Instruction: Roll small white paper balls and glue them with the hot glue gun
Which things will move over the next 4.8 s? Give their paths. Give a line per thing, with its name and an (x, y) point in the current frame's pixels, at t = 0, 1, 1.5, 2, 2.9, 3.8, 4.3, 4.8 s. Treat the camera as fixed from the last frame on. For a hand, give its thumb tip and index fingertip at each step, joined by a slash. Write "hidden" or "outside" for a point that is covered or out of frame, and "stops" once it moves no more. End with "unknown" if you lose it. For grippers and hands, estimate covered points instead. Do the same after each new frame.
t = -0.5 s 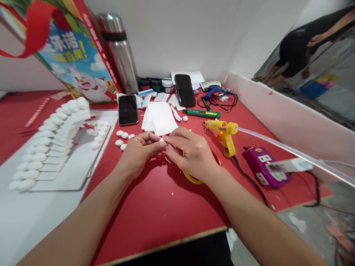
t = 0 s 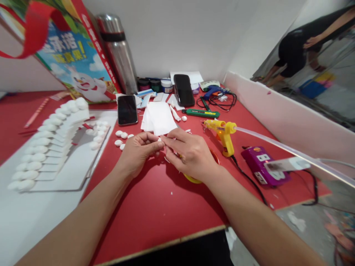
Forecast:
left hand: (167, 142)/(158, 143) (165, 139)/(159, 139) (168, 143)/(164, 137) (166, 140)/(165, 134) (167, 143)/(163, 139) (167, 143)/(161, 142) (165, 144)/(161, 143) (161, 141)/(158, 140)
right hand: (165, 146)/(160, 142) (170, 145)/(157, 137) (169, 133)/(165, 128) (164, 141)/(163, 133) (168, 141)/(170, 141) (168, 143)/(168, 144) (170, 140)/(170, 142) (233, 150)/(235, 149)

